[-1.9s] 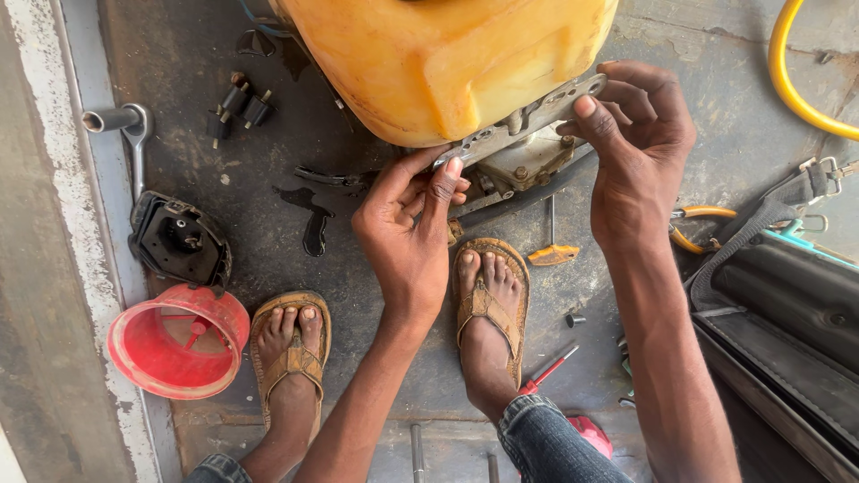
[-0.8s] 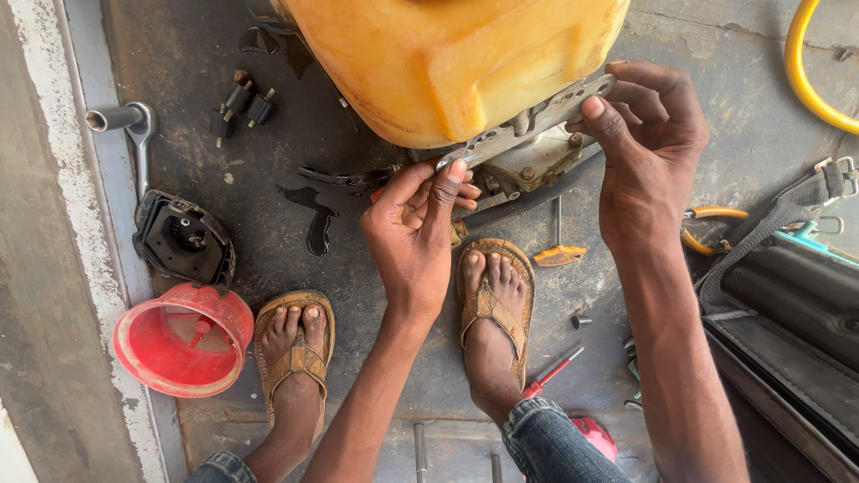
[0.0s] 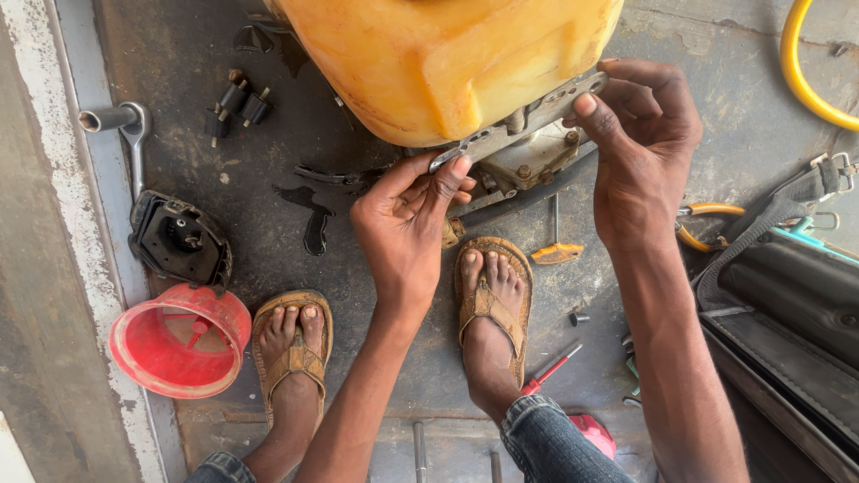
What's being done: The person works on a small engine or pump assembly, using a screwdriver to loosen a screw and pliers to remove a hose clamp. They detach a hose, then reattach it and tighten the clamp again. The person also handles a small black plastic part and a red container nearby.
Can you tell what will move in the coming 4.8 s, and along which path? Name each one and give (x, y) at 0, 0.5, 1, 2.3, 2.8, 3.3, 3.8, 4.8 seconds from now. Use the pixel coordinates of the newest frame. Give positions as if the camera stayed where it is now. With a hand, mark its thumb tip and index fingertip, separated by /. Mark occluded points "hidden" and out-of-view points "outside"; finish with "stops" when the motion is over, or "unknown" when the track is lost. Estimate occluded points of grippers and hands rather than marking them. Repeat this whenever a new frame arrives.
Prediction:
perforated metal bracket: (519, 121) (462, 106) (420, 91) (525, 97) (576, 75) hidden hidden (520, 101)
left hand: (454, 169)/(454, 153) (403, 149)/(406, 136) (326, 142)/(335, 132) (472, 125)/(473, 113) (547, 76)/(559, 64) (551, 48)/(556, 22) (564, 69)/(565, 53) (467, 135)/(460, 117)
right hand: (571, 111)/(599, 86) (518, 84)/(545, 56) (495, 60)/(535, 20) (576, 320)/(569, 302) (338, 284)/(310, 245) (239, 222)/(181, 219) (263, 240)/(217, 240) (567, 99)/(578, 80)

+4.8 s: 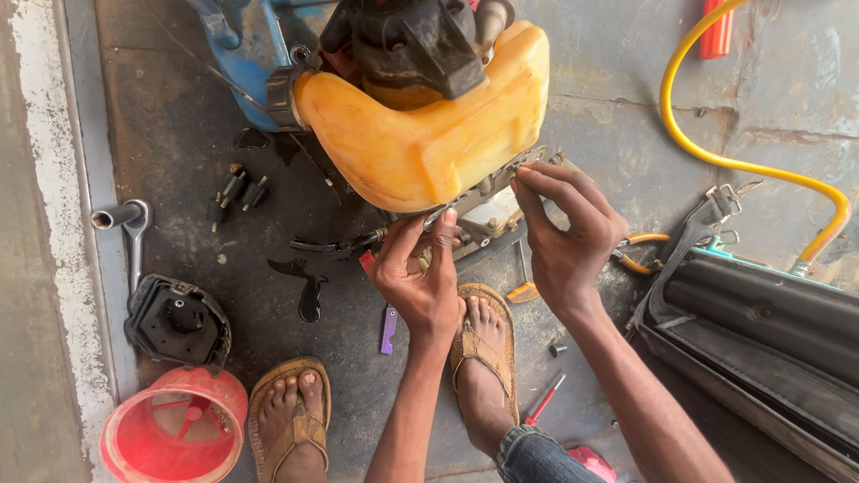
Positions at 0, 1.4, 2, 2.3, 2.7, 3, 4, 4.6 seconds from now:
small metal bolt: (514, 166) (518, 174) (520, 180) (518, 181) (518, 183) hidden hidden hidden
left hand: (449, 216)/(441, 202) (454, 223)/(450, 211) (454, 224)/(453, 212) (452, 227)/(450, 215) (452, 232)/(449, 218) (450, 232)/(447, 220) (457, 229)/(453, 215) (460, 227)/(459, 215)
right hand: (519, 182)/(525, 170) (516, 177)/(526, 179) (514, 190)/(538, 193) (518, 184)/(529, 188) (518, 188)/(530, 195) (520, 184)/(538, 207) stops

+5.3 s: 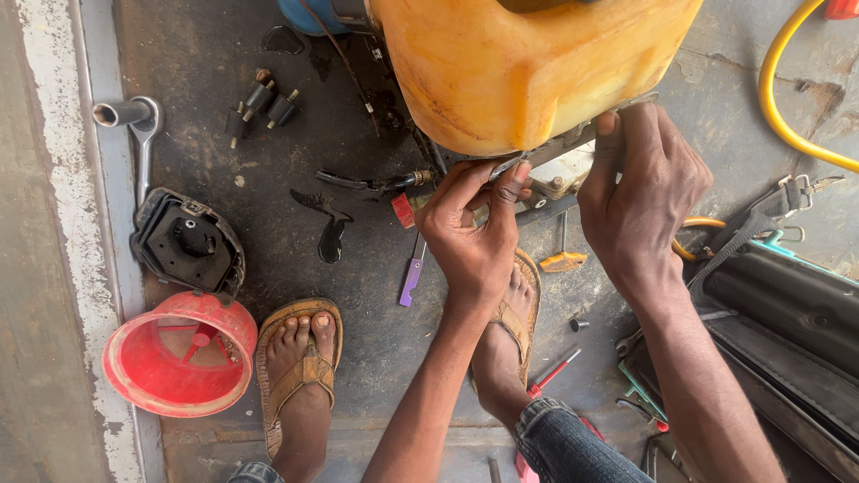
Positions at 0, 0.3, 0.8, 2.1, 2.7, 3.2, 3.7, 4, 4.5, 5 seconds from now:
perforated metal bracket: (570, 138) (569, 139) (564, 135) (568, 136) (563, 139) (565, 137) (565, 137) (566, 133) (560, 122) (564, 122)
left hand: (522, 169)/(521, 157) (522, 169)/(520, 157) (524, 162)/(521, 151) (527, 161)/(524, 154) (528, 161)/(525, 152) (527, 161)/(524, 152) (528, 162)/(525, 150) (526, 159)/(524, 148) (528, 146)/(523, 131) (521, 147)/(517, 136)
right hand: (610, 113)/(616, 149) (613, 105)/(613, 142) (619, 110)/(615, 131) (620, 115)/(622, 129) (618, 110)/(617, 138) (617, 105)/(616, 134) (621, 111)/(617, 142) (623, 113)/(612, 133) (613, 92)/(610, 95) (584, 116)/(589, 130)

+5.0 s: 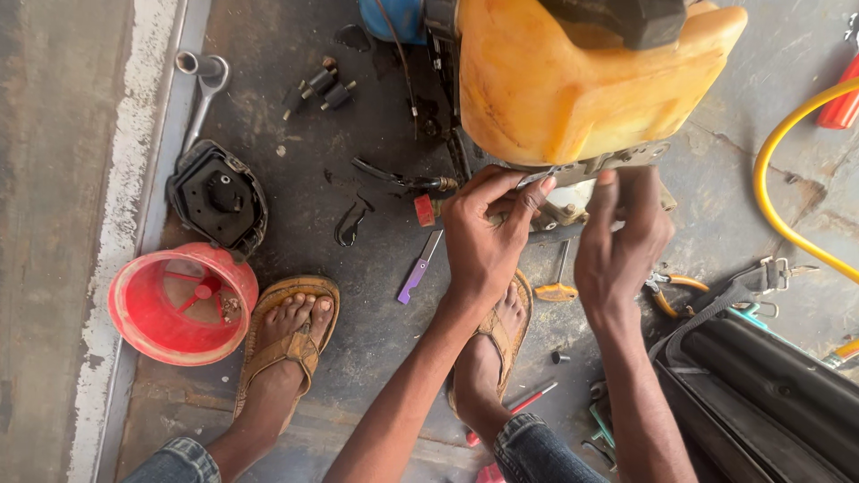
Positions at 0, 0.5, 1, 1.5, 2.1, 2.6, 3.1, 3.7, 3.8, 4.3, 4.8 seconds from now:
left hand: (548, 183)/(545, 173) (548, 186)/(547, 173) (553, 190)/(546, 166) (228, 186)/(227, 171) (232, 188)/(224, 182) (236, 173)/(222, 168) (213, 187)/(212, 176) (252, 184)/(261, 166) (265, 189)/(265, 170) (244, 187)/(242, 177) (477, 300)/(483, 290)
right hand: (607, 167)/(608, 181) (571, 186)/(582, 198) (570, 193)/(579, 204) (549, 220)/(554, 235) (512, 250)/(522, 257) (496, 269)/(504, 267) (495, 271)/(503, 269) (494, 269)/(502, 266) (493, 269)/(503, 266) (495, 272)/(501, 269) (482, 293)/(482, 276)

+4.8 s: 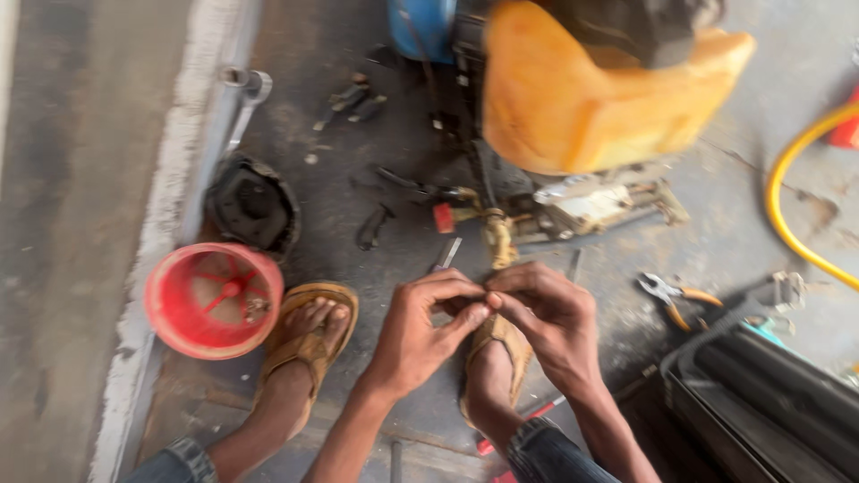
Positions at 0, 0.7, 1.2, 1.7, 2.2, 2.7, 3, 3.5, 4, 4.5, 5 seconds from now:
small metal bolt: (486, 294) (508, 309) (511, 305) (508, 308) (529, 294) (564, 216) (574, 213) (584, 197) (586, 197) (584, 199) (592, 203)
left hand: (490, 309)/(496, 299) (498, 316)/(504, 300) (508, 314)/(510, 300) (506, 316)/(502, 299) (516, 303)/(524, 291) (545, 217)/(537, 196) (545, 215)/(541, 197) (549, 217)/(543, 201) (548, 215)/(550, 199) stops
right hand: (495, 303)/(495, 287) (519, 314)/(518, 298) (519, 317)/(518, 299) (511, 329)/(507, 309) (532, 315)/(537, 294) (575, 232)/(589, 212) (579, 225)/(592, 204) (582, 212)/(595, 198) (585, 204)/(595, 198) (593, 202)/(601, 214) (590, 198)/(607, 210)

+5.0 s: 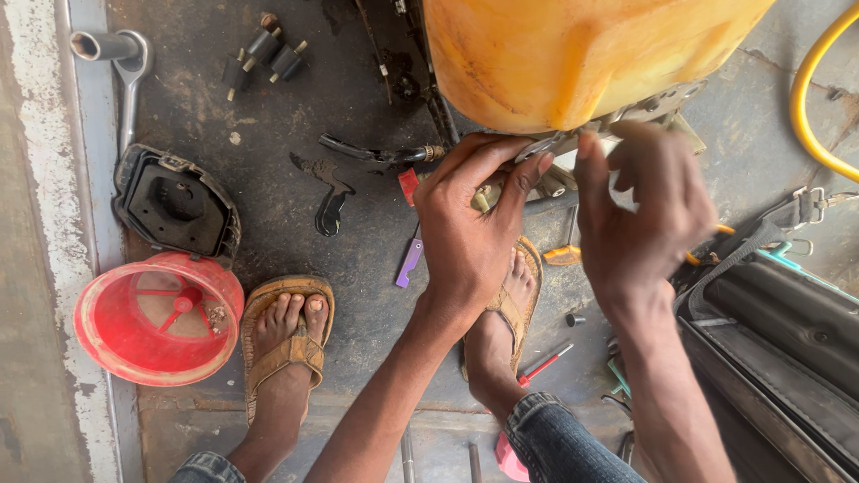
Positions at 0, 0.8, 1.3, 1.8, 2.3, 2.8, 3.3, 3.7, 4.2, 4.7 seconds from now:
left hand: (538, 160)/(536, 139) (539, 159)/(537, 137) (540, 162)/(539, 138) (540, 165)/(526, 138) (531, 175)/(521, 152) stops
right hand: (581, 128)/(603, 141) (588, 153)/(610, 148) (585, 146)/(608, 174) (583, 137)/(602, 156) (581, 137)/(603, 144) (574, 135)/(601, 133) (578, 145)/(602, 130) (577, 127)/(595, 134) (579, 136)/(597, 130) (574, 140)/(586, 133)

